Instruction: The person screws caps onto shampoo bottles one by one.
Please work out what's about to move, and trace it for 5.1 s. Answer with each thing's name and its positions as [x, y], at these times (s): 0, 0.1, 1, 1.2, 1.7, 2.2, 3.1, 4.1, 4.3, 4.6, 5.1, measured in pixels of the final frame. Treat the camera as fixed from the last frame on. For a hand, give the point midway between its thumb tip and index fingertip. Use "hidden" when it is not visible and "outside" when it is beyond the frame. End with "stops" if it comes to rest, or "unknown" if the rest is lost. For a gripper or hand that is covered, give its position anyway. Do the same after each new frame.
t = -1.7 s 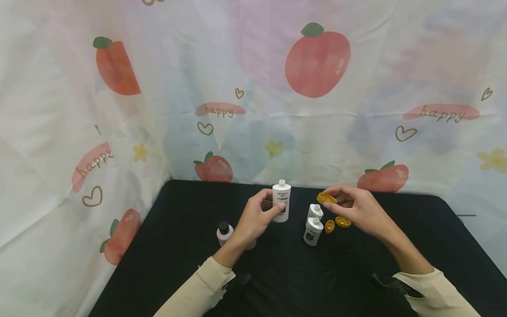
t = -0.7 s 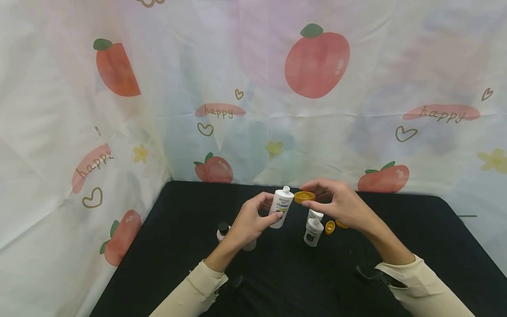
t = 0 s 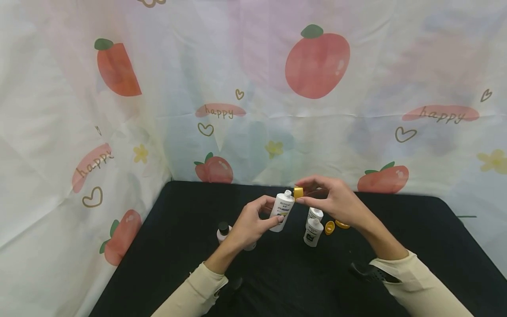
yellow oval bottle cap: [299, 192] [297, 191] [289, 191] [289, 191] [287, 189] [287, 192] stops
right hand: [307, 194] [306, 193] [299, 191] [298, 191] [298, 193] [299, 193] [299, 193] [298, 194] [300, 193] [300, 194] [295, 196]

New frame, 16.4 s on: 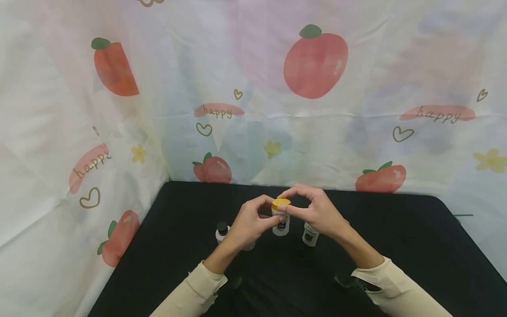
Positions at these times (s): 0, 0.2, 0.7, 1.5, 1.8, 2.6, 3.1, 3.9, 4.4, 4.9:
white shampoo bottle: [280, 221] [280, 224] [275, 230] [272, 236] stops
yellow oval bottle cap: [280, 204] [280, 207] [276, 215] [273, 222] stops
left hand: [292, 212] [291, 214] [286, 220] [282, 228] [282, 229] [298, 220] [313, 220] [318, 222] [320, 227] [323, 231]
right hand: [289, 205] [288, 207] [283, 215] [281, 223] [281, 224] [310, 207] [332, 208] [336, 224] [335, 228] [333, 227]

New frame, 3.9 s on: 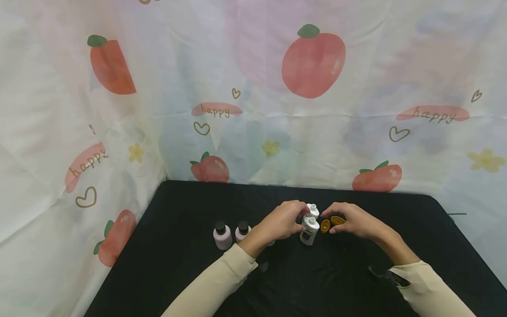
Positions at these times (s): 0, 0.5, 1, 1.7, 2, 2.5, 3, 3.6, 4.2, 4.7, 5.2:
white shampoo bottle: [309, 232] [309, 231] [309, 232] [307, 223] [305, 220] [296, 215] [285, 209] [279, 203] [273, 198] [271, 196] [275, 201]
yellow oval bottle cap: [325, 226] [325, 226] [326, 224] [327, 217] [328, 211] [324, 205] [317, 202] [309, 202] [306, 201] [301, 198] [299, 193]
left hand: [316, 221] [318, 226] [320, 230] [316, 218] [312, 215] [303, 205] [293, 196] [284, 191] [280, 186] [280, 193] [283, 200]
right hand: [333, 223] [333, 227] [330, 226] [333, 218] [333, 212] [328, 205] [322, 203] [314, 202] [311, 202] [307, 199] [305, 194]

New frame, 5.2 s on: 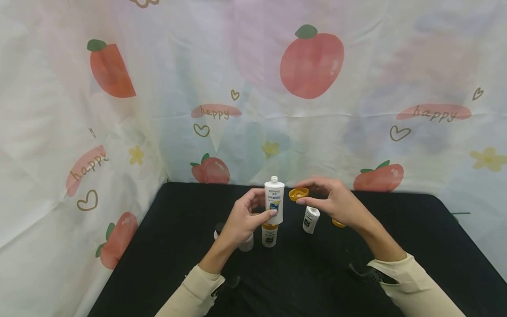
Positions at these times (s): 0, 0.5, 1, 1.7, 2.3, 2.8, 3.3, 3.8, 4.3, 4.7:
yellow oval bottle cap: [299, 194] [298, 190] [294, 181] [287, 183] [285, 184] [286, 183] [284, 185] [287, 187] [285, 189] [283, 187]
left hand: [283, 202] [286, 207] stops
right hand: [305, 195] [304, 191] [303, 183] [296, 183] [295, 184] [295, 185] [298, 186] stops

